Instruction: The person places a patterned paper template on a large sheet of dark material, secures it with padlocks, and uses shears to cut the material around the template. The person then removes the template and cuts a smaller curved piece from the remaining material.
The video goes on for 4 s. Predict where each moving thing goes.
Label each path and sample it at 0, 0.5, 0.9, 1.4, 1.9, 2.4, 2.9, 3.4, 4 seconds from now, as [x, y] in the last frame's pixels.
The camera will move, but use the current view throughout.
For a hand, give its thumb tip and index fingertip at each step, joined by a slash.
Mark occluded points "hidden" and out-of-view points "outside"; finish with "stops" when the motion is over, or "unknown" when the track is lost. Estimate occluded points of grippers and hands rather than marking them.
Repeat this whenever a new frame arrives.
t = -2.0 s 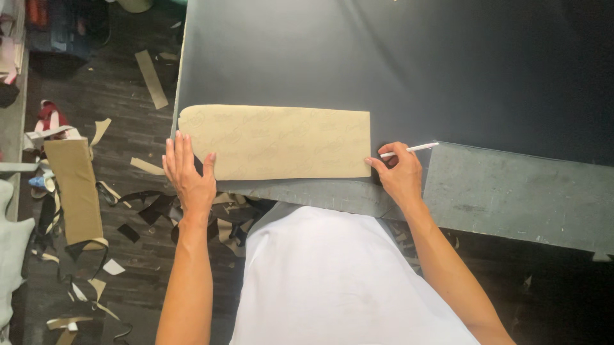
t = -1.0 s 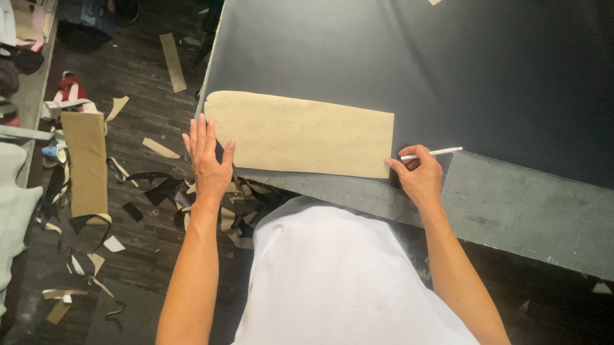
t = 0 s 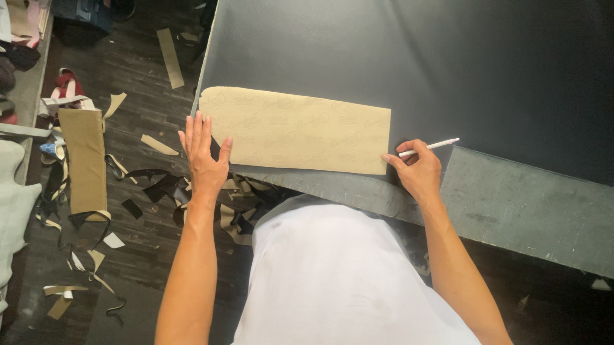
white marking pen: [430, 147] [428, 144] [428, 145] [422, 149] [425, 148] [424, 145] [426, 146] [461, 201] [610, 301]
left hand: [231, 141]/[209, 117] [231, 141]/[208, 117] [232, 140]/[209, 117] [282, 139]/[261, 109] [261, 138]/[248, 112] [230, 156]/[212, 122] [230, 159]/[210, 124] [213, 146]/[198, 125] [313, 160]/[316, 140]
right hand: [385, 158]/[399, 152] [381, 157]/[398, 152] [381, 156]/[399, 152] [373, 160]/[394, 153] [381, 155]/[396, 153] [380, 156]/[396, 153] [380, 155]/[396, 152] [437, 183]/[435, 177] [576, 272]/[581, 269]

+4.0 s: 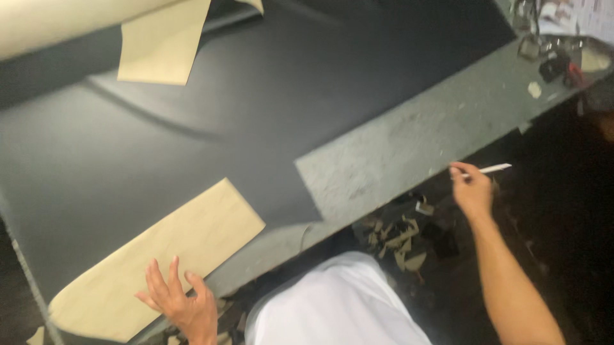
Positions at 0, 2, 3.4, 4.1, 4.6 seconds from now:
white marking pen: [486, 171] hidden [316, 182] [184, 217] [332, 152]
long-shackle silver padlock: hidden hidden [201, 248] [111, 299] [112, 290]
short-shackle dull metal padlock: hidden hidden [304, 205] [176, 245] [176, 245]
left hand: [190, 273]/[175, 258] [351, 224]/[341, 213] [190, 280]/[176, 266] [142, 284]/[111, 272] [217, 234]/[206, 213]

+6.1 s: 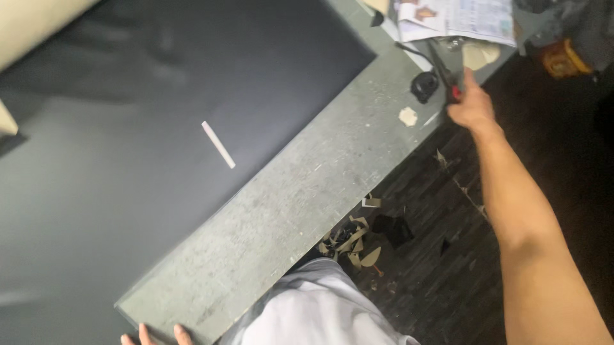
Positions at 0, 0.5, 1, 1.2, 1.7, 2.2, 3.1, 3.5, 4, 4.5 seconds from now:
red and black handled shears: [447, 77] [312, 248] outside outside outside outside outside outside outside outside
right hand: [453, 110]/[469, 71] [334, 248]/[331, 226] outside outside outside outside outside outside outside outside

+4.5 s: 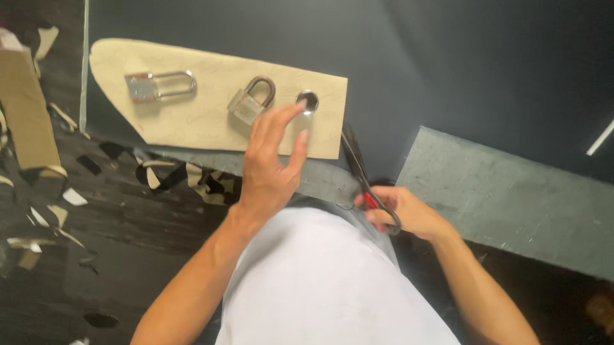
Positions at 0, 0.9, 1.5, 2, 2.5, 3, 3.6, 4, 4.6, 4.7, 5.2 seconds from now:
red and black handled shears: [364, 182] [388, 161] [384, 166] [366, 166] [343, 165] [325, 165] [299, 164] [283, 162] [252, 160] [247, 161] [226, 160]
left hand: [305, 142]/[303, 117] [334, 167]/[341, 166] [334, 168]/[341, 168] [337, 172]/[343, 172] [339, 175]/[344, 175] [339, 178]/[345, 176] [342, 183]/[345, 184] [342, 183]/[345, 192] [345, 185]/[348, 190] stops
right hand: [364, 219]/[358, 208] [417, 197]/[406, 174] [411, 200]/[409, 181] [392, 202]/[391, 182] [369, 201]/[371, 182] [350, 198]/[352, 179] [321, 194]/[327, 177] [304, 192]/[311, 175] [276, 191]/[285, 174] [270, 193]/[279, 174] [250, 192]/[260, 176]

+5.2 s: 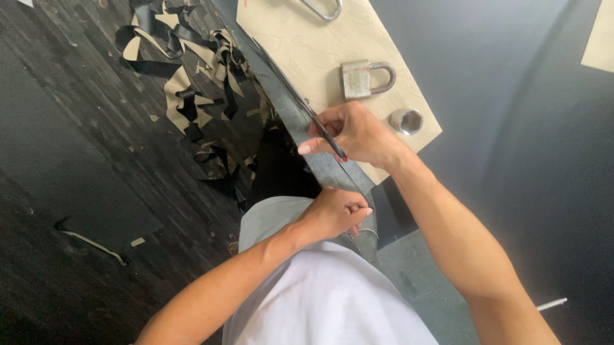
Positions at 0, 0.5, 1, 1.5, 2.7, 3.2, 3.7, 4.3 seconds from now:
red and black handled shears: [305, 104] [291, 89] [287, 107] [236, 90] [226, 84] [229, 68] [229, 37] [227, 32]
left hand: [368, 211]/[364, 216] [366, 212]/[363, 218] [281, 178]/[282, 174] outside outside outside outside outside
right hand: [303, 151]/[317, 144] [289, 135]/[305, 129] [273, 141]/[290, 135] [199, 130]/[218, 128] [178, 107]/[205, 114] [178, 97]/[206, 102] [178, 66]/[205, 78] [176, 59]/[202, 71]

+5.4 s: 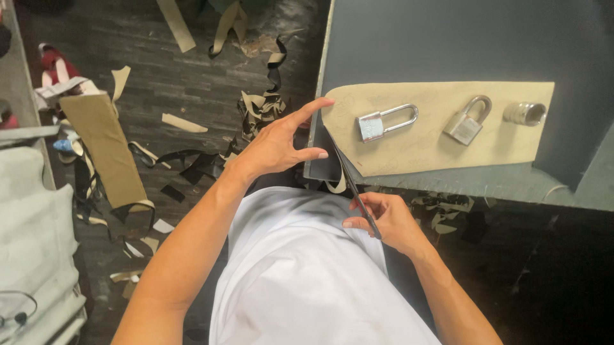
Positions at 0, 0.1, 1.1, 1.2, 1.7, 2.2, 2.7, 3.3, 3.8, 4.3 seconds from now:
red and black handled shears: [352, 184] [350, 190] [323, 177] [319, 177] [316, 175] [297, 168] [285, 162] [310, 172] [344, 172] [537, 178]
dark offcut with beige backing: [322, 158] [322, 162] [308, 155] [305, 155] [303, 155] [290, 147] [281, 143] [281, 137] [281, 137] hidden
left hand: [324, 162]/[331, 102] [323, 163]/[331, 102] [310, 166]/[320, 89] [310, 164]/[312, 80] [305, 164]/[302, 87] [281, 159]/[291, 100] [273, 154]/[287, 99] [269, 151]/[284, 94] [266, 149]/[281, 92] [271, 106]/[272, 77]
right hand: [343, 227]/[352, 215] [339, 229]/[347, 215] [301, 218]/[310, 210] [298, 215]/[307, 208] [293, 213]/[302, 207] [271, 198]/[272, 203] [256, 178]/[255, 191] [290, 204]/[295, 208] [335, 214]/[339, 209] [503, 204]/[499, 203]

